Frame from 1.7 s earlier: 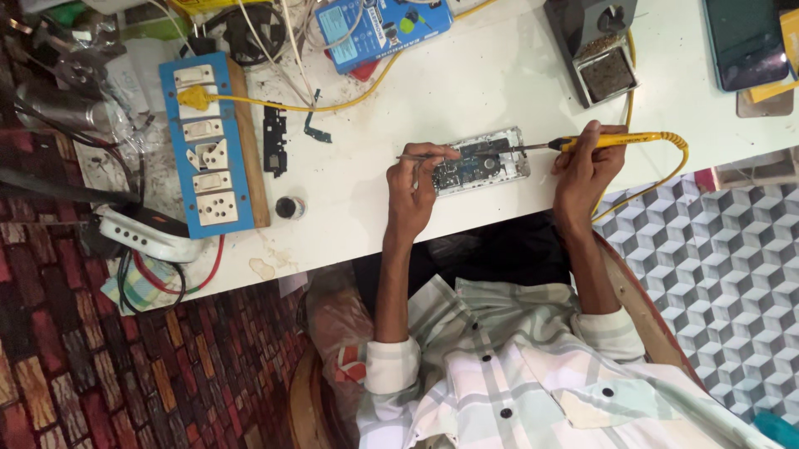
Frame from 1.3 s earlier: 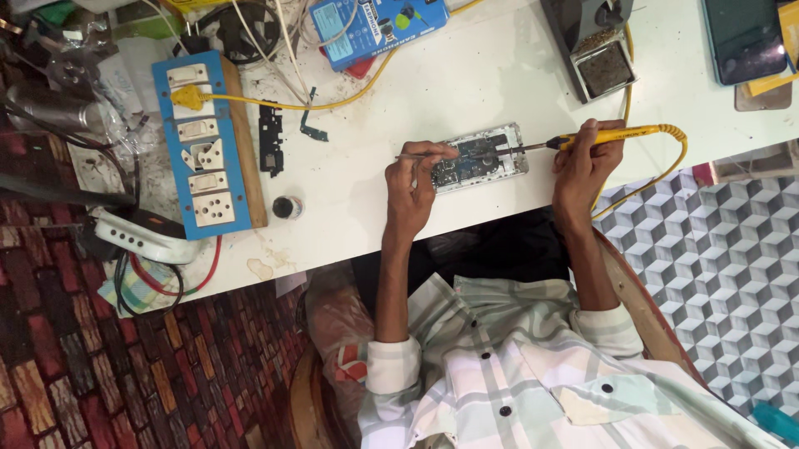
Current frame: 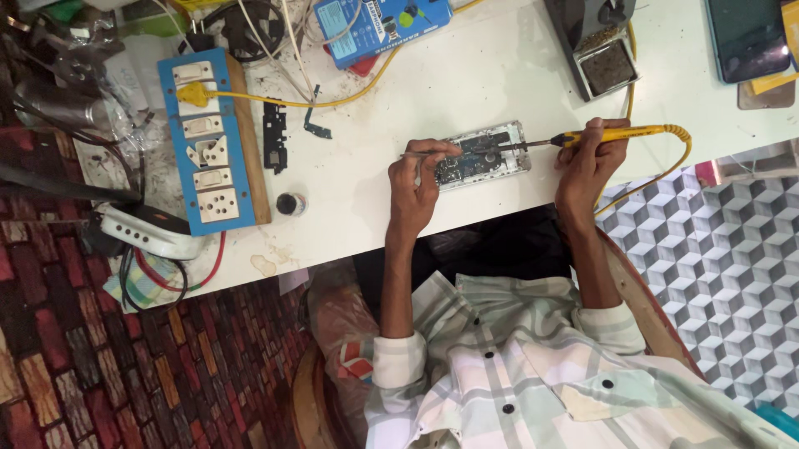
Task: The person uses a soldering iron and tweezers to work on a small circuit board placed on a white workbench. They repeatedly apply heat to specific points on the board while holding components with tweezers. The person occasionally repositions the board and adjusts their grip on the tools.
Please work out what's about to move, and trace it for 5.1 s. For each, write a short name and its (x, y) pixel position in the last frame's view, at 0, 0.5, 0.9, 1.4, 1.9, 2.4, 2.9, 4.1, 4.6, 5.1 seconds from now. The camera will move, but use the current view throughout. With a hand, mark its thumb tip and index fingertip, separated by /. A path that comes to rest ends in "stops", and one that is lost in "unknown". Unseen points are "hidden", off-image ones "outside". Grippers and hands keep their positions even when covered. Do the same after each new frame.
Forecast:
right hand: (599, 120)/(592, 130) (604, 122)/(596, 131) (599, 121)/(593, 130) (613, 123)/(604, 133) (609, 121)/(600, 131) (602, 123)/(596, 130) (602, 129)/(592, 139) (609, 128)/(598, 134) stops

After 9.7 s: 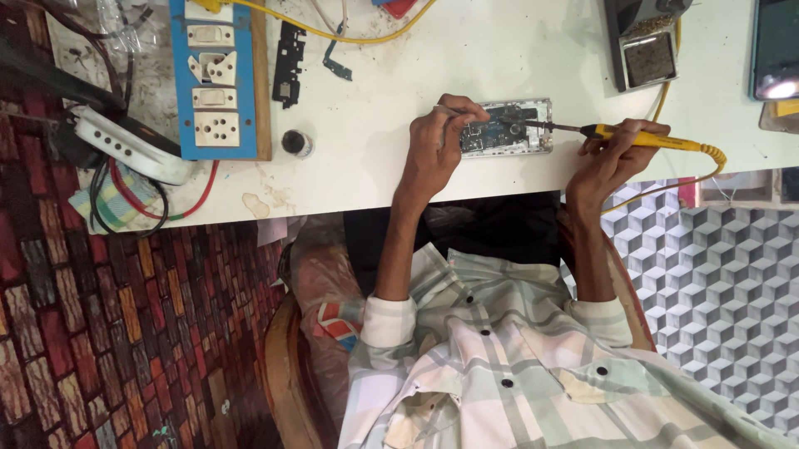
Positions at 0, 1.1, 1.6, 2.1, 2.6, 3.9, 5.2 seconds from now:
yellow soldering iron: (628, 136) (630, 137) (632, 131) (622, 129) (619, 126) stops
metal tweezers: (454, 114) (452, 109) (450, 112) (445, 114) (443, 107) (435, 94) (442, 95)
left hand: (460, 115)/(463, 119) (458, 107)/(467, 111) (463, 110)/(471, 110) (459, 112)/(465, 113) (454, 107)/(461, 109) (448, 98)/(457, 100) (456, 97)/(465, 99)
right hand: (636, 127)/(634, 118) (639, 121)/(631, 121) (645, 112)/(632, 120) (630, 112)/(618, 122) (629, 109)/(616, 116) stops

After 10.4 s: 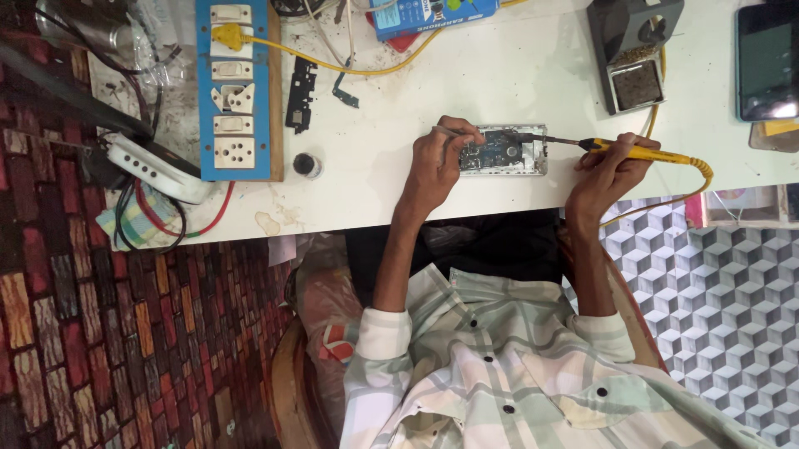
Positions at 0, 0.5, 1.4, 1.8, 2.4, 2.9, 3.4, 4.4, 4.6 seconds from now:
right hand: (630, 136)/(621, 140) (640, 139)/(629, 142) (635, 143)/(626, 142) (630, 144)/(621, 144) (639, 151)/(628, 148) (639, 147)/(624, 147) (637, 144)/(623, 148) (632, 146)/(622, 148) (632, 149)/(621, 147)

